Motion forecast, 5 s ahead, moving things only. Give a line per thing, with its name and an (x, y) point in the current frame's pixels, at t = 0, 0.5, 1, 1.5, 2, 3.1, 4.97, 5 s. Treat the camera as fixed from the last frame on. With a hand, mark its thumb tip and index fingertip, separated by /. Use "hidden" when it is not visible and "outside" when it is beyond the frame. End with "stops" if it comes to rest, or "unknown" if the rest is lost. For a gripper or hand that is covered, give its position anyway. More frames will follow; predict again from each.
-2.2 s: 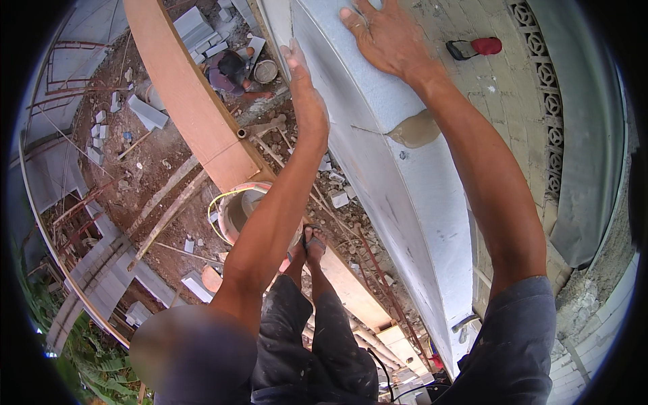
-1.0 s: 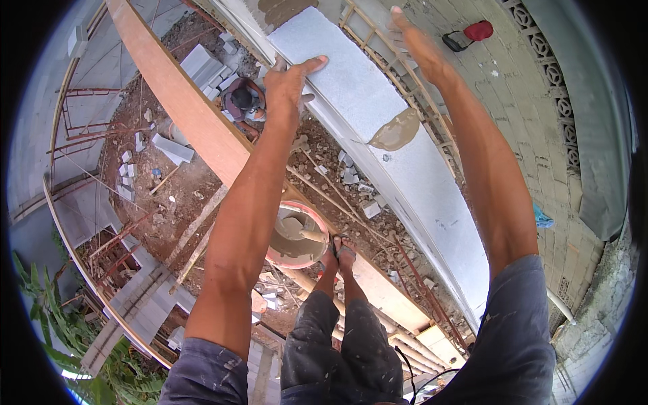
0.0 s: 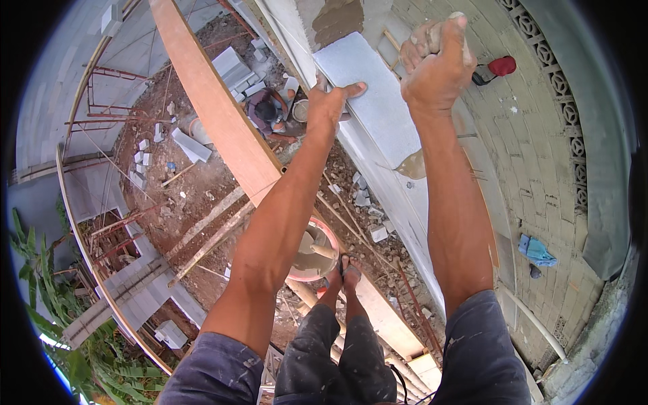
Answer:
pale grey concrete block: (369, 99) (373, 95) (367, 94) (386, 104) stops
left hand: (371, 87)/(338, 72) (367, 77)/(335, 61) (363, 73)/(324, 62) (323, 230)/(306, 218) (315, 330)/(307, 322) (317, 344)/(309, 339) (320, 338)/(315, 330) (319, 339)/(314, 331)
right hand: (432, 30)/(409, 48) (372, 57)/(372, 78) (367, 56)/(369, 78) (366, 52)/(375, 80) (368, 91)/(378, 68) (362, 70)/(365, 49) (437, 195)/(431, 210) (434, 226)/(436, 234)

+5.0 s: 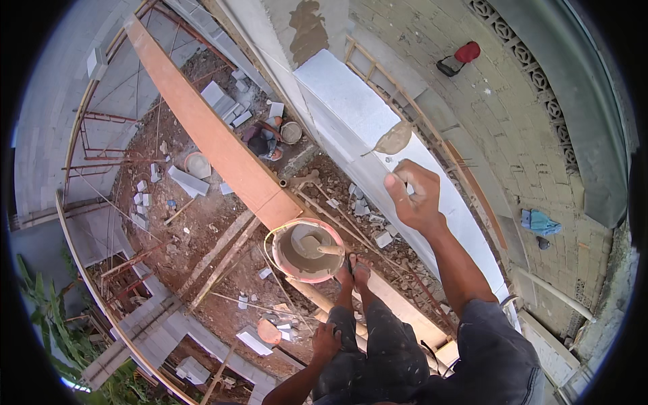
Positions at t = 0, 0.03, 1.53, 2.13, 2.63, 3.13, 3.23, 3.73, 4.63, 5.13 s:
wooden-handled trowel: (319, 248) (319, 248) (310, 251) (388, 253) (364, 232) (419, 168) (416, 165) (396, 160) (367, 170) (376, 146)
left hand: (340, 331)/(333, 325) (339, 333)/(332, 326) (280, 275)/(276, 277) (275, 260)/(274, 263) (302, 300)/(294, 297) (349, 343)/(342, 332) (347, 342)/(341, 332) (343, 339)/(339, 329) (349, 334)/(343, 326) (349, 332)/(344, 324)
right hand: (405, 149)/(407, 167) (413, 179)/(418, 189) (332, 258)/(325, 248) (414, 257)/(410, 249) (382, 276)/(383, 252) (438, 181)/(426, 179) (429, 177)/(419, 176) (409, 179)/(400, 176) (370, 191)/(374, 178) (393, 159)/(385, 159)

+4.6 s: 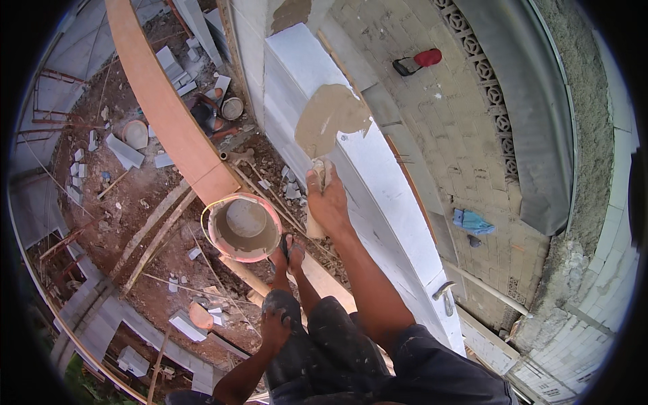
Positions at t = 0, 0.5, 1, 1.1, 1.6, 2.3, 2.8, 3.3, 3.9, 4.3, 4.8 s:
wooden-handled trowel: (316, 150) (330, 126) (331, 100) (322, 81) (324, 93) (331, 85) (349, 69) (367, 137) (298, 122) (361, 162) (357, 166)
left hand: (289, 319)/(282, 310) (289, 316)/(283, 308) (293, 312)/(285, 306) (292, 312)/(285, 307) (293, 307)/(286, 302) stops
right hand: (317, 171)/(321, 159) (345, 141)/(335, 141) (357, 106)/(345, 112) (339, 93)/(336, 93) (337, 102)/(331, 109) (339, 95)/(345, 86) (357, 81)/(365, 72) (376, 159)/(383, 145) (318, 132)/(319, 138) (371, 179)/(369, 175) (368, 183)/(367, 181)

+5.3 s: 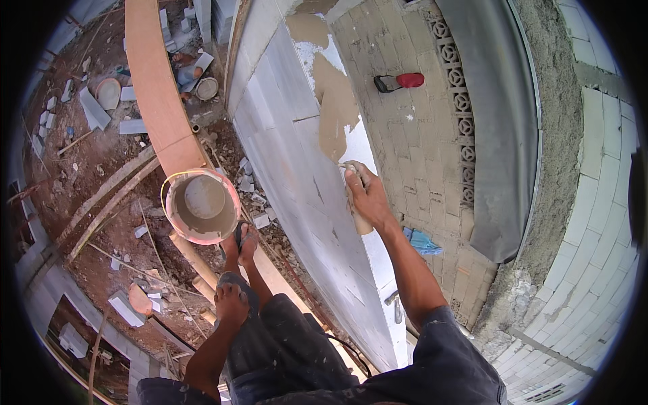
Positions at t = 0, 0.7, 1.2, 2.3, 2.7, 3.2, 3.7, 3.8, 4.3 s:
wooden-handled trowel: (336, 154) (325, 94) (293, 210) (225, 214) (235, 209) (196, 211) (194, 212) (202, 224) (212, 201)
left hand: (243, 296)/(236, 289) (247, 296)/(238, 289) (255, 292)/(244, 283) (216, 275)/(212, 275) (178, 215)/(170, 217) (173, 216)/(177, 224) (176, 217)/(179, 221) (177, 220)/(178, 222) (194, 226)/(191, 224)
right hand: (346, 164)/(345, 161) (329, 106)/(326, 114) (306, 242)/(310, 228) (244, 243)/(242, 221) (235, 235)/(236, 227) (201, 235)/(202, 232) (200, 225)/(204, 218) (214, 235)/(216, 225) (236, 216)/(232, 203)

